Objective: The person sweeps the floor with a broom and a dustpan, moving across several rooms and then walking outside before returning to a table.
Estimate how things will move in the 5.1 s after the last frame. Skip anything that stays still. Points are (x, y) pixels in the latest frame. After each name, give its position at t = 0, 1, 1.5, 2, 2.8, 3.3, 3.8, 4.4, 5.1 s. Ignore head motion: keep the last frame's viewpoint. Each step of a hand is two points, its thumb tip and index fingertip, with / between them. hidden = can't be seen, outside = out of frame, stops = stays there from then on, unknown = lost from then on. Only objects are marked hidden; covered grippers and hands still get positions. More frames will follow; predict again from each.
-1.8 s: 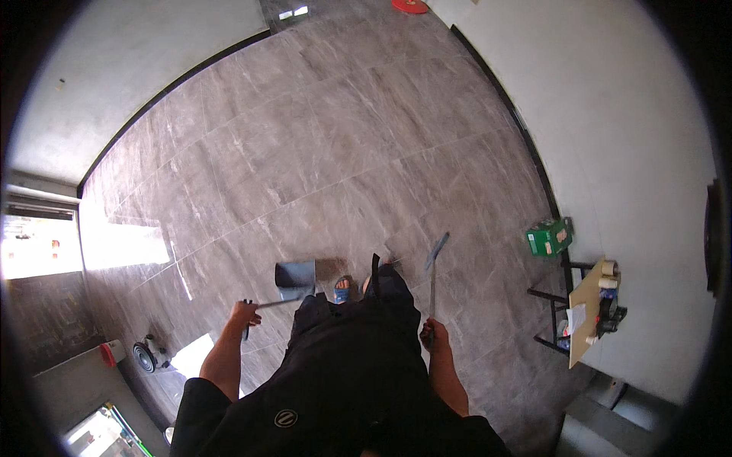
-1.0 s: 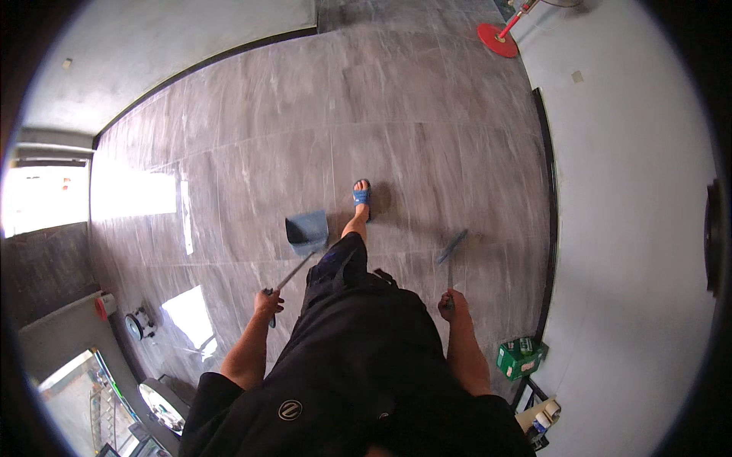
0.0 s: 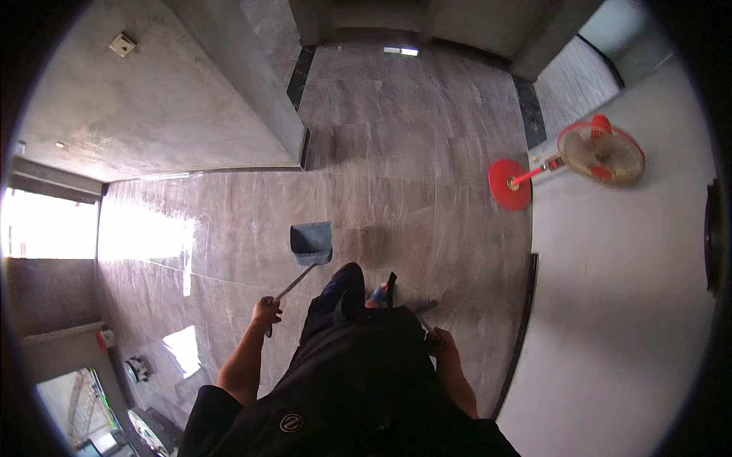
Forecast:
blue long-handled dustpan: (312, 246) (338, 81) (324, 49) (287, 44) (235, 40) (202, 40) (178, 35) (183, 27) (188, 6)
blue broom with metal handle: (423, 321) (430, 64) (382, 19) (283, 15) (232, 17) (240, 1) outside outside outside
left hand: (278, 302)/(276, 301) (326, 107)/(322, 113) (332, 62)/(331, 68) (289, 49)/(288, 54) (243, 36)/(242, 40) (192, 45)/(193, 47) (176, 37)/(176, 39) (169, 32)/(169, 34) (176, 12)/(175, 13)
right hand: (434, 328)/(434, 331) (454, 83)/(448, 88) (425, 27)/(425, 27) (329, 1)/(330, 2) (252, 7)/(254, 4) (248, 1)/(249, 0) (235, 0)/outside outside outside

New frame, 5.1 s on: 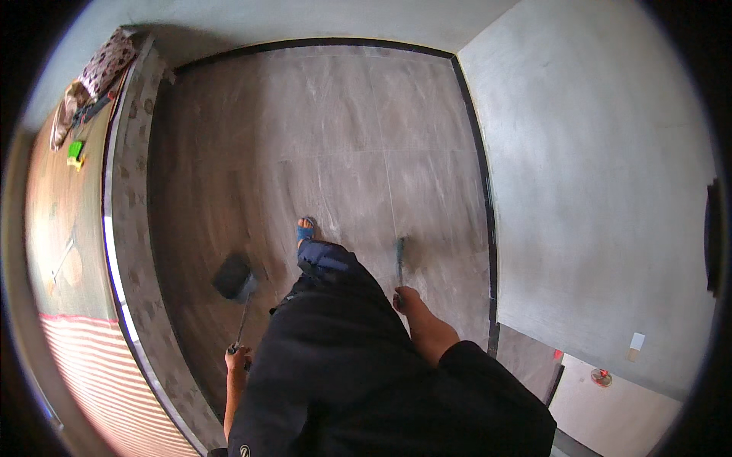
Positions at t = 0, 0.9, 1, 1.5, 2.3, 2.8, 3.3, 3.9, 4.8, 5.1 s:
blue long-handled dustpan: (236, 280) (193, 166) (183, 152) (168, 101) (214, 164) (182, 216) (173, 253) (243, 315) (353, 382) (390, 384)
blue broom with metal handle: (400, 263) (281, 102) (276, 99) (283, 63) (220, 57) (155, 120) (124, 233) (136, 258) (242, 412) (302, 445)
left hand: (243, 349)/(238, 346) (174, 190)/(176, 189) (168, 184)/(168, 181) (177, 144)/(175, 151) (243, 161)/(240, 169) (226, 204)/(226, 212) (186, 232)/(188, 241) (176, 309)/(179, 313) (353, 377)/(355, 374) (381, 365)/(381, 362)
right hand: (392, 286)/(393, 287) (309, 152)/(313, 153) (310, 144)/(313, 145) (307, 68)/(313, 73) (242, 46)/(246, 45) (176, 101)/(179, 99) (123, 184)/(125, 179) (131, 243)/(131, 241) (241, 401)/(241, 395) (294, 434)/(291, 431)

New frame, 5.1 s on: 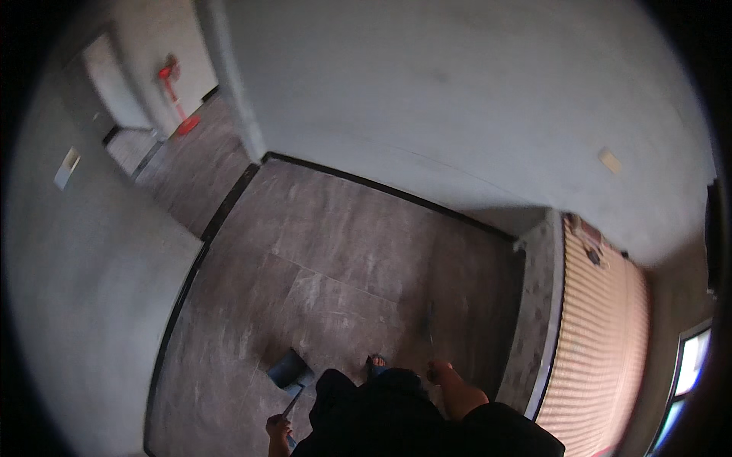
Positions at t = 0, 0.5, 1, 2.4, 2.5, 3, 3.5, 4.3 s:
blue long-handled dustpan: (291, 374) (253, 354) (222, 232) (155, 176) (154, 179) (148, 167) (131, 150) (123, 147)
blue broom with metal handle: (431, 337) (326, 224) (291, 183) (182, 118) (182, 116) (160, 118) (143, 120) (129, 121)
left hand: (286, 414)/(285, 416) (248, 365)/(245, 367) (209, 267)/(209, 270) (157, 179)/(156, 182) (156, 181)/(154, 184) (143, 172)/(143, 174) (130, 155)/(130, 157) (122, 148)/(121, 149)
right hand: (426, 363)/(426, 368) (349, 265)/(350, 269) (294, 207)/(296, 209) (191, 117)/(190, 118) (188, 116)/(188, 116) (166, 116)/(166, 117) (149, 117)/(149, 117) (134, 116)/(135, 116)

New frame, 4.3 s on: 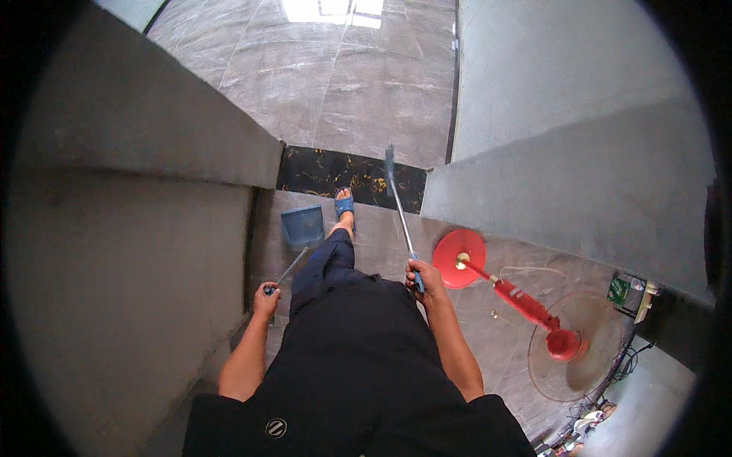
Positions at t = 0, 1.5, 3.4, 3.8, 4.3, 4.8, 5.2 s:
blue long-handled dustpan: (303, 230) (310, 63) (278, 59) (278, 64) (299, 62) (320, 46) (346, 41)
blue broom with metal handle: (398, 202) (436, 24) (373, 53) (359, 36) (390, 49) (408, 52) (432, 64)
left hand: (278, 289)/(275, 285) (311, 113)/(305, 114) (281, 85)/(279, 87) (278, 91)/(275, 92) (278, 85)/(275, 86) (288, 67)/(285, 68) (304, 46)/(301, 48)
right hand: (410, 259)/(411, 264) (445, 47)/(446, 46) (410, 66)/(412, 71) (395, 56)/(399, 58) (408, 73)/(409, 76) (419, 80)/(421, 84) (432, 97)/(432, 100)

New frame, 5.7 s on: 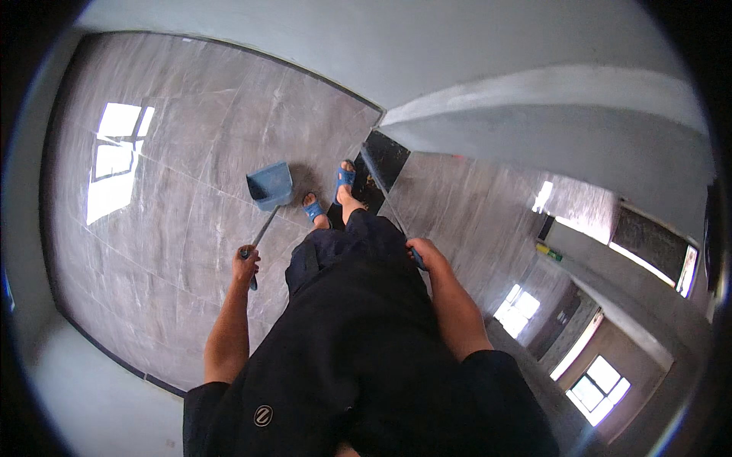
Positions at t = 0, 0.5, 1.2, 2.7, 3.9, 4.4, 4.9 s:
blue long-handled dustpan: (271, 189) (323, 196) (489, 239) (577, 199) (580, 180) (581, 178) (579, 174)
blue broom with metal handle: (381, 189) (411, 242) (478, 272) (549, 251) (571, 201) (575, 197) (580, 188)
left hand: (255, 251)/(254, 249) (300, 246)/(295, 245) (464, 251)/(461, 245) (572, 193)/(571, 190) (584, 168)/(583, 166) stops
right hand: (405, 244)/(405, 247) (415, 282)/(414, 285) (462, 304)/(462, 307) (542, 258)/(541, 259) (575, 211)/(571, 213) (584, 215)/(579, 217) (582, 204)/(578, 203)

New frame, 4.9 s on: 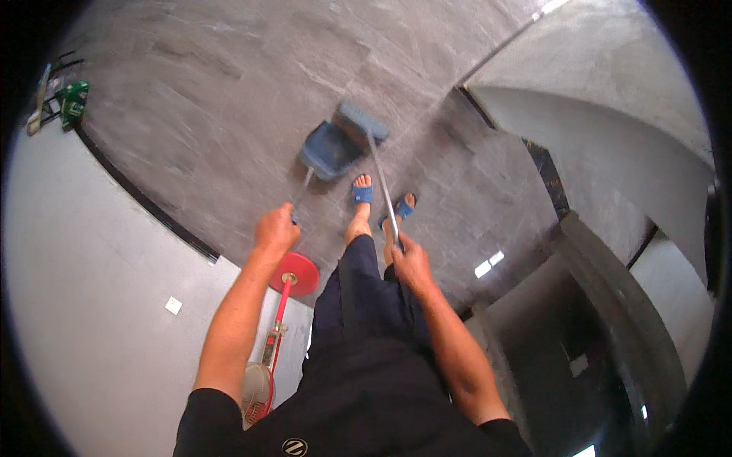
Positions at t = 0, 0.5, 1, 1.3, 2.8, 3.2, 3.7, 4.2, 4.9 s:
blue long-handled dustpan: (328, 153) (297, 161) (262, 149) (246, 113) hidden hidden hidden hidden hidden
blue broom with metal handle: (375, 154) (325, 162) outside outside hidden hidden hidden hidden hidden
left hand: (292, 222)/(288, 211) (289, 236)/(280, 231) (268, 222)/(258, 217) (242, 187)/(235, 184) unknown
right hand: (399, 249)/(402, 232) (416, 277)/(417, 254) (453, 67)/(445, 70) outside unknown

